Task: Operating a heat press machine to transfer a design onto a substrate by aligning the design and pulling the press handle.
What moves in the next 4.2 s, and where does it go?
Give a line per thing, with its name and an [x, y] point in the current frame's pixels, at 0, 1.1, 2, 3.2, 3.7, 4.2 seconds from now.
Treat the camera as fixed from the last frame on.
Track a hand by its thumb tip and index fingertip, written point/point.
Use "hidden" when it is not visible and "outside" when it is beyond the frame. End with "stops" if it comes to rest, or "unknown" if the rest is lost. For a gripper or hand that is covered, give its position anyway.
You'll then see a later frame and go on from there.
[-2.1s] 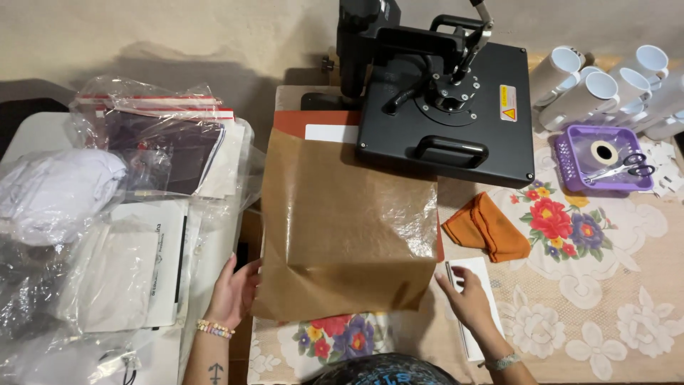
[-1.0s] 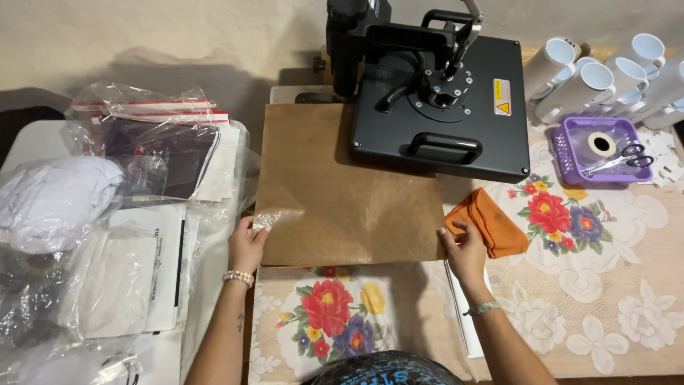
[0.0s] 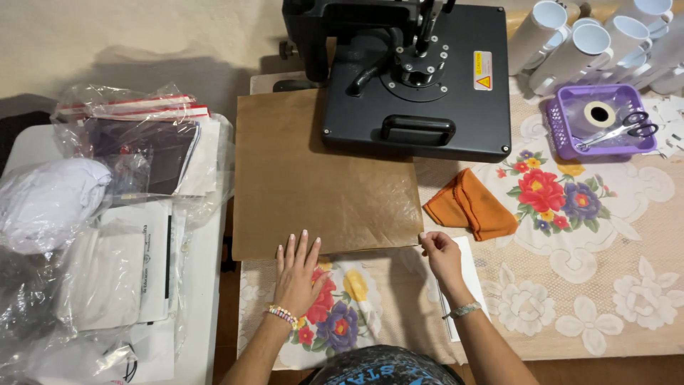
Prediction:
brown teflon sheet: [325, 176] [314, 177] [284, 228] hidden hidden hidden
black heat press swing head with lever: [417, 75] [419, 86] [371, 147] [330, 159] [315, 161] [322, 160]
left hand: [330, 273]/[318, 240] [442, 138]/[419, 135] [317, 168]/[303, 177] [257, 165]/[259, 160] [242, 165]/[257, 162] [237, 165]/[256, 162]
right hand: [421, 235]/[420, 238] [418, 238]/[416, 234] [426, 235]/[423, 235] [387, 97]/[393, 87] [272, 2]/outside unknown

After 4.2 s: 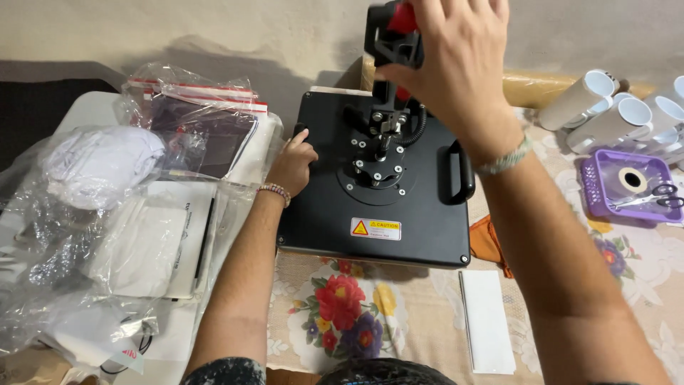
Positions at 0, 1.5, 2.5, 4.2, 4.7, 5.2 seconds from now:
black heat press swing head with lever: [376, 174] [402, 177] [423, 177] hidden hidden hidden
left hand: [299, 164]/[315, 164] [455, 235]/[412, 240] [449, 228]/[406, 235] unknown

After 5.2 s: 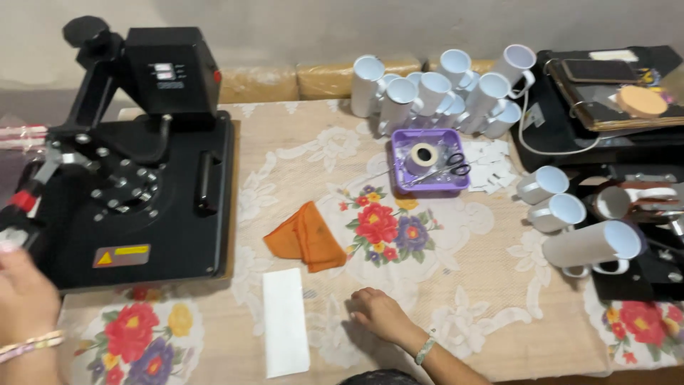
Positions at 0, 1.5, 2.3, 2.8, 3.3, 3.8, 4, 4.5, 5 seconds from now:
black heat press swing head with lever: hidden [29, 196] [12, 204] outside stops
right hand: [356, 314]/[354, 295] [267, 328]/[303, 295] [154, 286]/[160, 264] [12, 287]/[4, 254] [27, 275]/[6, 254] [27, 275]/[10, 255] [26, 275]/[7, 256] [23, 277]/[3, 256] [23, 278]/[1, 255]

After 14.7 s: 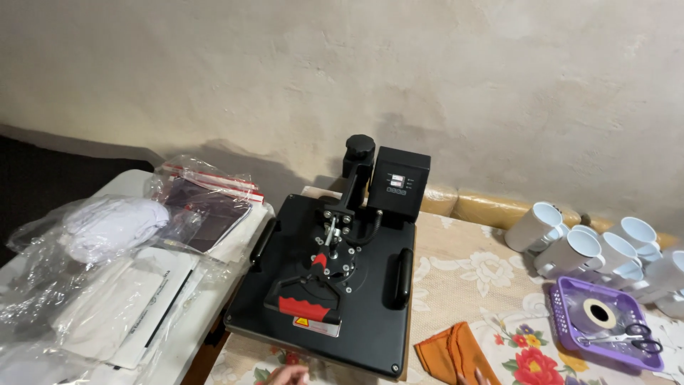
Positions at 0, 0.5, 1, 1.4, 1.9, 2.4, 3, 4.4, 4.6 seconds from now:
black heat press swing head with lever: [329, 276] [331, 265] [330, 260] [329, 257] [324, 257] stops

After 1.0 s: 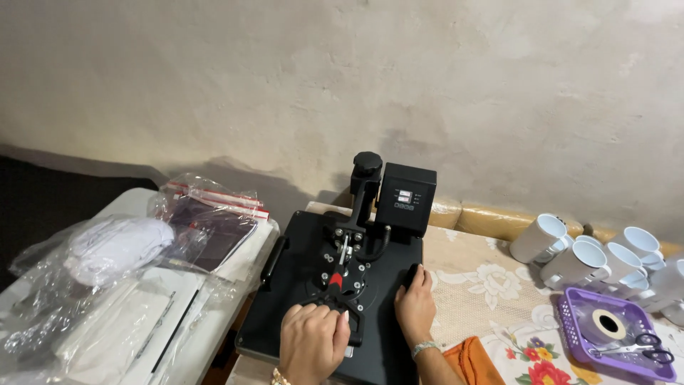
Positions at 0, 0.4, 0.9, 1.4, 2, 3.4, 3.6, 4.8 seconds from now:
left hand: [346, 314]/[331, 335] [378, 349]/[337, 336] [378, 350]/[337, 339] [381, 350]/[341, 338] [377, 349]/[341, 338] [368, 345]/[332, 338] [370, 346]/[331, 339] [374, 350]/[337, 338]
right hand: [402, 287]/[420, 266] [405, 288]/[428, 267] [410, 283]/[421, 288] stops

